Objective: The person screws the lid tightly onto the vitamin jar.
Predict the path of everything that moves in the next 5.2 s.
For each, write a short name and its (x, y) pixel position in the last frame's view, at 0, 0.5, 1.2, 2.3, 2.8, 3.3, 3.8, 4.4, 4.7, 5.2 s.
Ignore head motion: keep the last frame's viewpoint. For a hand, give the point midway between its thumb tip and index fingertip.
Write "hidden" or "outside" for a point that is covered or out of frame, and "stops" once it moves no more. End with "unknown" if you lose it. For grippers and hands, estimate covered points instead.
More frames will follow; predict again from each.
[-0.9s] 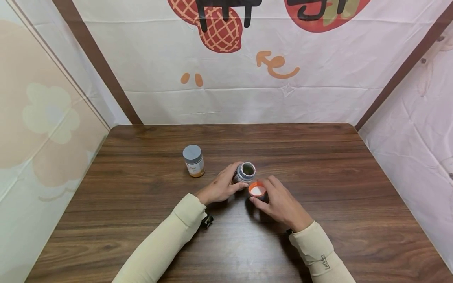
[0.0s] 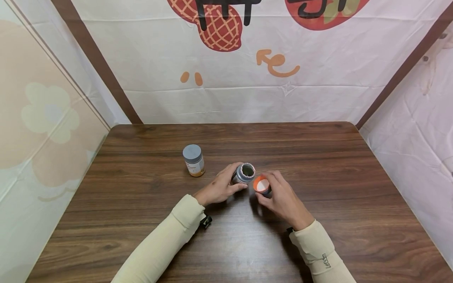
gray lid with orange interior: (263, 186) (264, 185) (264, 179) (262, 176) (257, 176) (254, 176) stops
right hand: (250, 184) (252, 184) (253, 180) (251, 177) (246, 176) (243, 175) stops

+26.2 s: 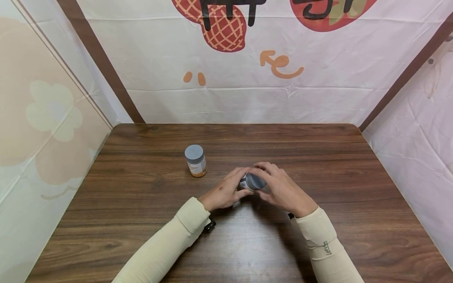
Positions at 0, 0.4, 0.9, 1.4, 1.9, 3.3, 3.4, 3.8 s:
vitamin jar: (244, 182) (244, 182) (244, 182) (244, 182) (245, 182) (256, 172) (256, 172) (258, 168)
gray lid with orange interior: (256, 182) (255, 181) (255, 181) (255, 179) (255, 177) (257, 164) (257, 163) (260, 158)
left hand: (244, 180) (244, 181) (244, 180) (244, 179) (243, 179) (246, 168) (247, 167) (248, 163)
right hand: (242, 182) (244, 182) (243, 180) (244, 178) (246, 177) (253, 176) (253, 175) (255, 171)

